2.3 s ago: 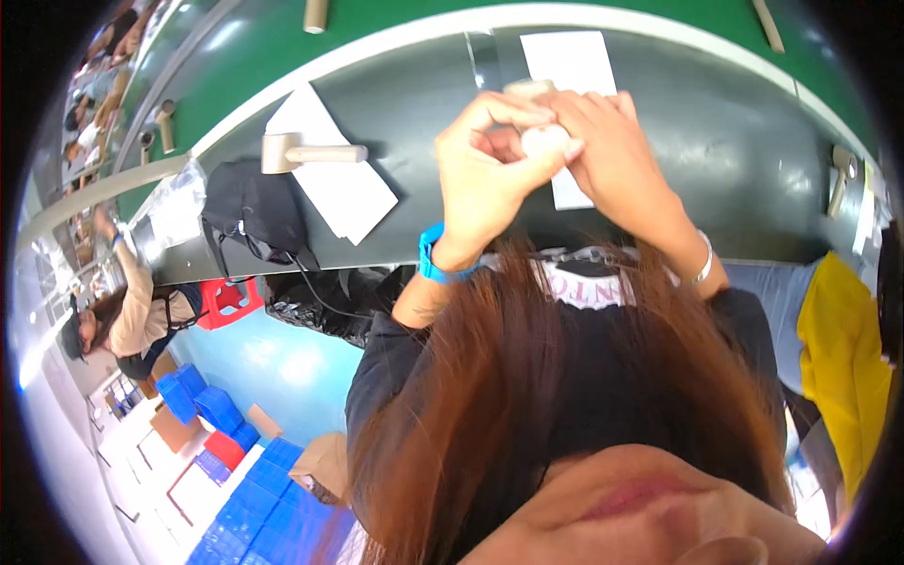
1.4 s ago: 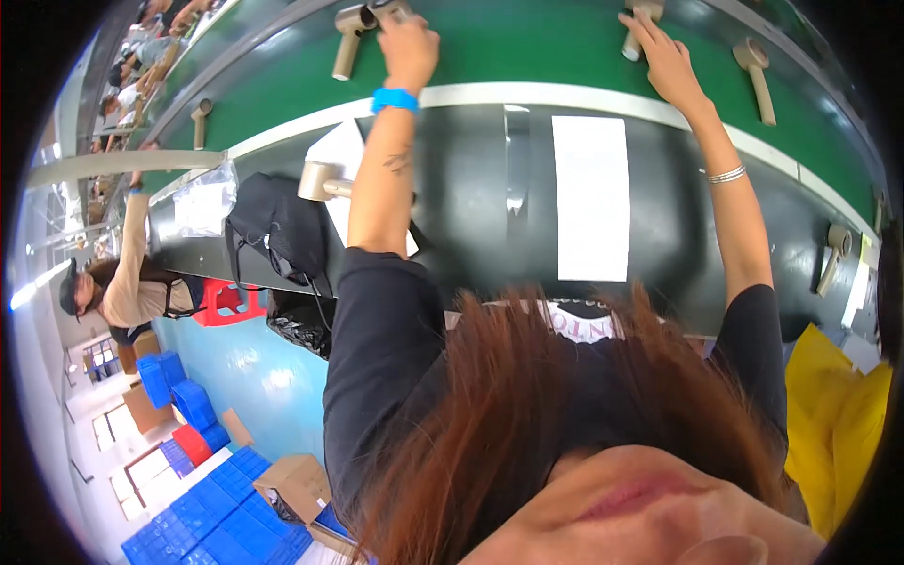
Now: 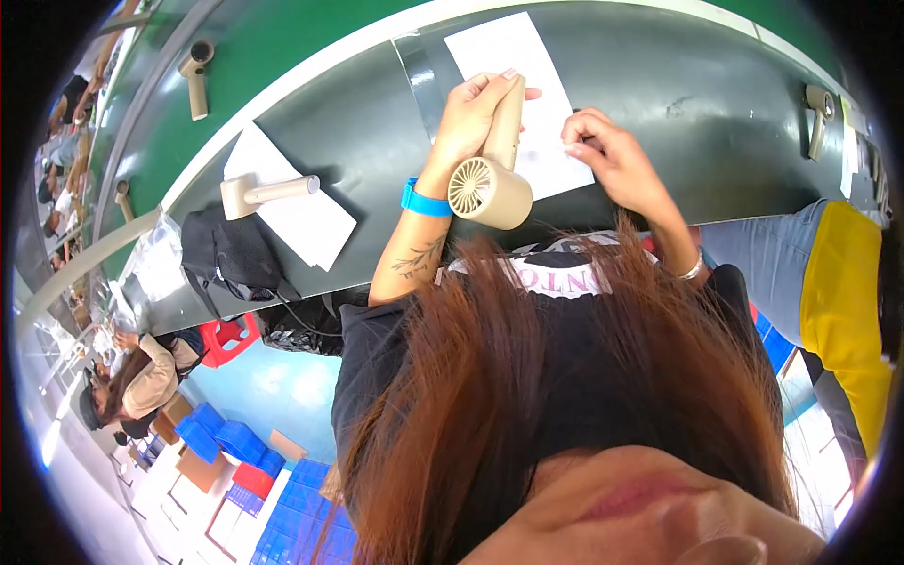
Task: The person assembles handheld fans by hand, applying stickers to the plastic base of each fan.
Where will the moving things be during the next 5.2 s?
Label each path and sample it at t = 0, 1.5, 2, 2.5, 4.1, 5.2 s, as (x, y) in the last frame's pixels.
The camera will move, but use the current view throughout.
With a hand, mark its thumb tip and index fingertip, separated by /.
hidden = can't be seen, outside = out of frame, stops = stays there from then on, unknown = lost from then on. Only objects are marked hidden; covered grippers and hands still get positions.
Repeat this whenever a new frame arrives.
beige handheld fan: (496, 158) (478, 101) (489, 104) (488, 101) (492, 104) (480, 106)
white oval sticker: hidden (529, 124) (530, 137) (530, 135) (534, 140) (495, 149)
left hand: (511, 72)/(520, 87) (516, 150)/(494, 96) (522, 154)/(516, 108) (518, 150)/(516, 106) (524, 153)/(522, 112) (471, 141)/(476, 129)
right hand: (573, 145)/(574, 143) (560, 118)/(575, 77) (558, 128)/(574, 89) unknown

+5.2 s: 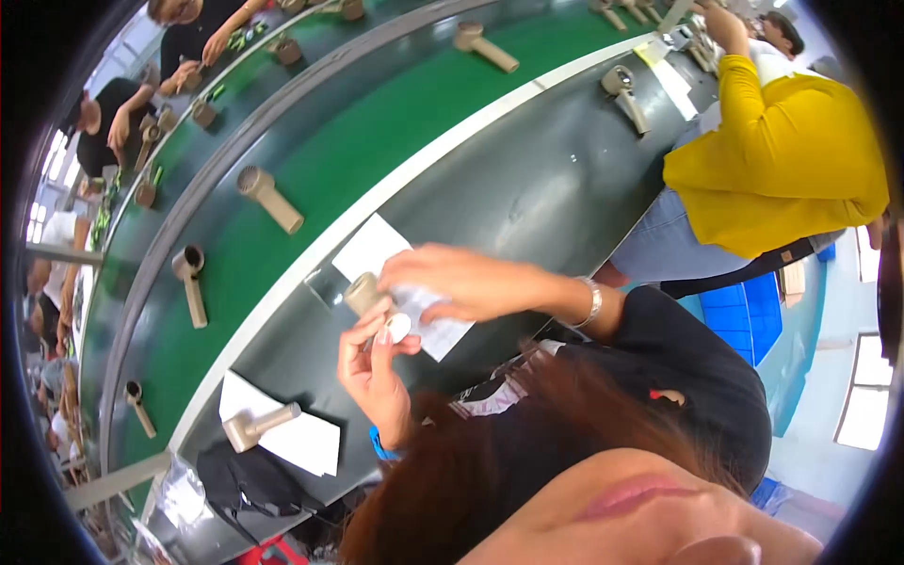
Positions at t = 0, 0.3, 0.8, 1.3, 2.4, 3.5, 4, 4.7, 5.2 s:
beige handheld fan: (374, 304) (358, 305) (340, 238) (340, 114) hidden hidden hidden hidden hidden
beige handheld fan: (268, 199) (268, 199) (268, 199) (234, 225) (429, 320) (409, 297) stops
white oval sticker: (398, 328) (375, 331) (385, 260) (356, 136) hidden hidden hidden hidden hidden
left hand: (381, 331)/(380, 321) (388, 321)/(362, 322) (306, 281)/(312, 279) (255, 244)/(245, 236) (414, 257)/(422, 261) (445, 334)/(417, 303) (449, 335)/(428, 305) (451, 339)/(429, 308) (456, 335)/(435, 307)
right hand: (423, 307)/(394, 282) (389, 319)/(366, 311) (382, 240)/(339, 246) (369, 118)/(336, 113) (459, 279)/(455, 274) (458, 310)/(445, 268) (458, 313)/(452, 271) stops

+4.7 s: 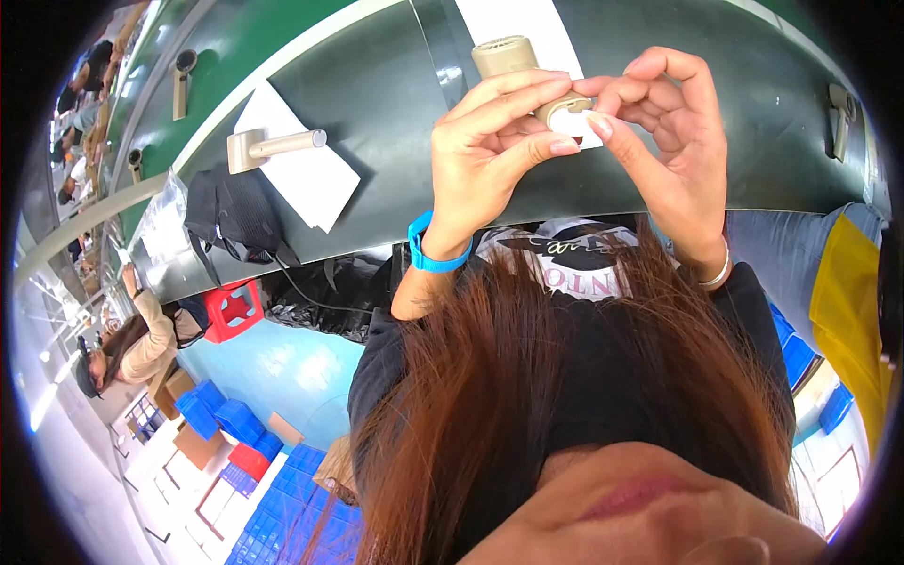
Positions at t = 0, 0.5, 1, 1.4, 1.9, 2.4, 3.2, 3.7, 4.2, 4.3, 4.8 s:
beige handheld fan: (528, 79) (538, 76) (555, 88) (530, 79) (529, 1) outside hidden hidden hidden hidden hidden
beige handheld fan: hidden hidden hidden hidden outside outside (464, 52) (461, 55) (458, 61) (469, 63) (504, 113)
white sticker sheet: (537, 49) (537, 49) (537, 49) (537, 49) (537, 49) (537, 49) (537, 49) (537, 49) (537, 49) (544, 77) (544, 85)
white oval sticker: (569, 121) (575, 123) (595, 129) (576, 119) (570, 52) outside hidden hidden hidden hidden hidden
white oval sticker: hidden hidden hidden hidden hidden hidden hidden hidden (533, 126) (557, 110) (551, 152)
left hand: (567, 140)/(566, 85) (579, 140)/(575, 88) (594, 145)/(592, 97) (572, 128)/(567, 87) (589, 55)/(581, 31) outside outside (452, 10)/outside (467, 18)/outside (493, 49)/(468, 12) (533, 161)/(528, 107)
right hand: (598, 120)/(627, 66) (602, 122)/(633, 68) (621, 124)/(662, 70) (619, 97)/(659, 45) (554, 46)/(528, 4) outside (545, 104)/(542, 95) (534, 107)/(534, 100) (545, 113)/(546, 111) (563, 103)/(564, 101) (581, 143)/(605, 94)

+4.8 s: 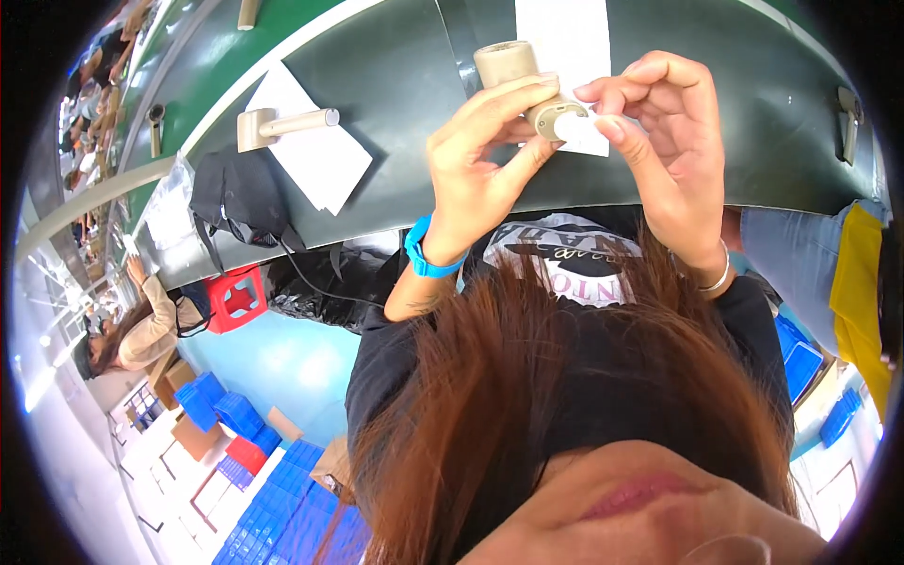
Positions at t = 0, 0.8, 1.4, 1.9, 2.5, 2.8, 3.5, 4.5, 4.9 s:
beige handheld fan: (527, 85) (528, 90) (532, 89) (537, 95) outside outside outside hidden hidden
beige handheld fan: hidden hidden hidden hidden outside outside outside (457, 153) (525, 105)
beige handheld fan: hidden hidden hidden hidden hidden hidden hidden (734, 40) (735, 62)
white oval sticker: (573, 127) (569, 140) (571, 141) (584, 143) (586, 54) hidden hidden hidden hidden
left hand: (552, 143)/(549, 86) (559, 156)/(553, 93) (562, 155)/(558, 97) (574, 159)/(571, 107) (592, 78)/(579, 33) outside outside (476, 61)/(479, 48) (549, 18)/(565, 29)
right hand: (604, 119)/(627, 71) (596, 131)/(618, 92) (596, 132)/(620, 96) (611, 139)/(626, 81) (615, 23)/outside outside outside (724, 78)/(749, 64) (614, 89)/(592, 57)

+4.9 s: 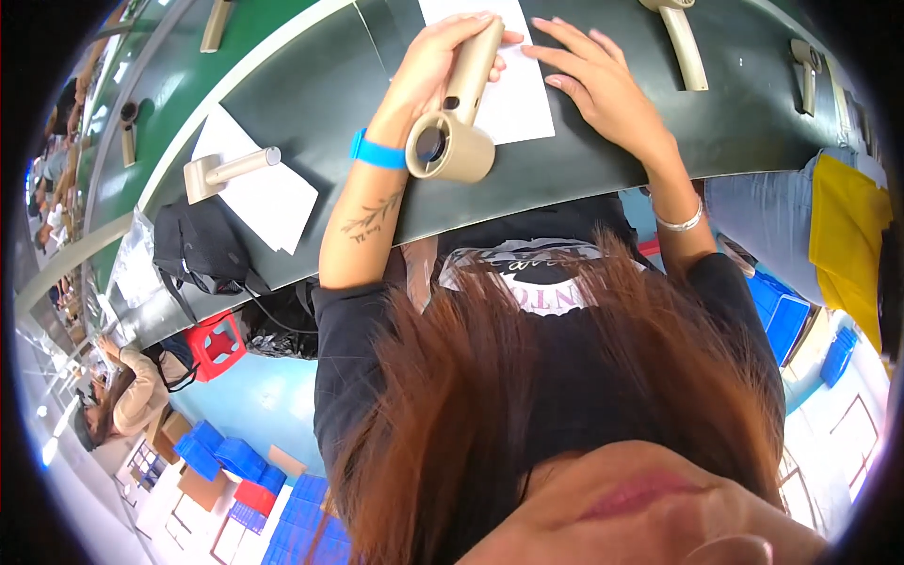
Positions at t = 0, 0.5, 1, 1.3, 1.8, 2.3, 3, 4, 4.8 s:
beige handheld fan: (460, 110) (478, 104) (471, 80) (492, 63) (479, 72) (485, 75) (486, 72) (497, 79) (450, 56)
white oval sticker: hidden hidden (601, 103) (592, 100) (534, 110) (536, 115) (534, 114) (541, 124) (483, 91)
left hand: (475, 15)/(495, 23) (488, 17)/(502, 28) outside (517, 94)/(504, 38) (524, 135)/(511, 64) (529, 136)/(519, 73) (526, 133)/(518, 71) (509, 122)/(525, 83) (492, 101)/(473, 58)
right hand: (553, 77)/(525, 47) (550, 103)/(550, 95) (620, 107)/(621, 101) (618, 97)/(635, 57) (564, 100)/(583, 59) (566, 104)/(582, 64) (567, 102)/(580, 62) (558, 112)/(576, 57) (500, 82)/(460, 48)

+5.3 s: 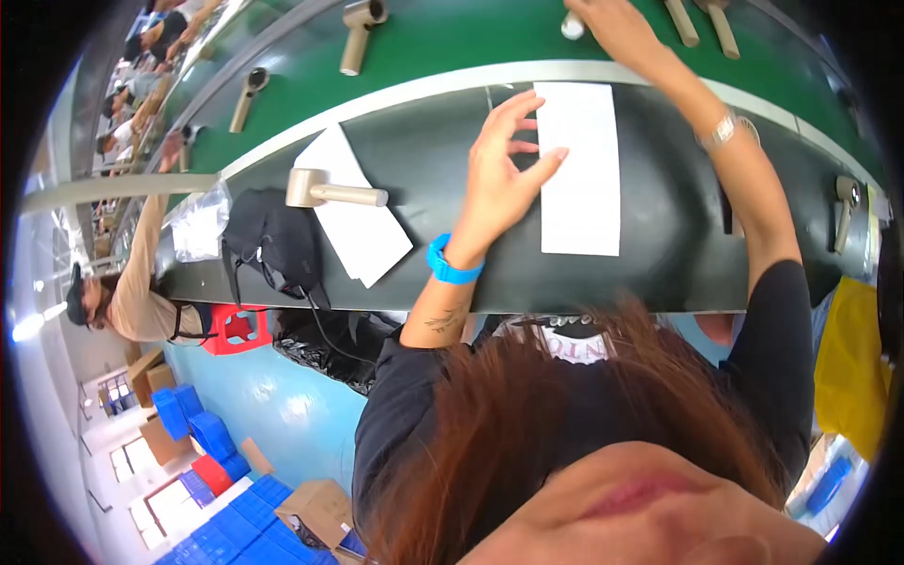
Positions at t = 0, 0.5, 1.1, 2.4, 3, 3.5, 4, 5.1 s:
beige handheld fan: (576, 17) (569, 4) outside hidden hidden hidden hidden hidden
beige handheld fan: hidden hidden (637, 4) (568, 172) (578, 184) stops
white oval sticker: hidden hidden hidden (635, 238) (614, 240) stops
left hand: (563, 160)/(540, 103) (579, 234)/(578, 159) (579, 240)/(583, 167) (587, 222)/(591, 185) (607, 252)/(613, 203) stops
right hand: (590, 18)/(572, 2) (619, 175)/(615, 166) (611, 210)/(615, 206) (650, 238)/(665, 218) (635, 240)/(667, 207) (634, 240)/(666, 209) stops

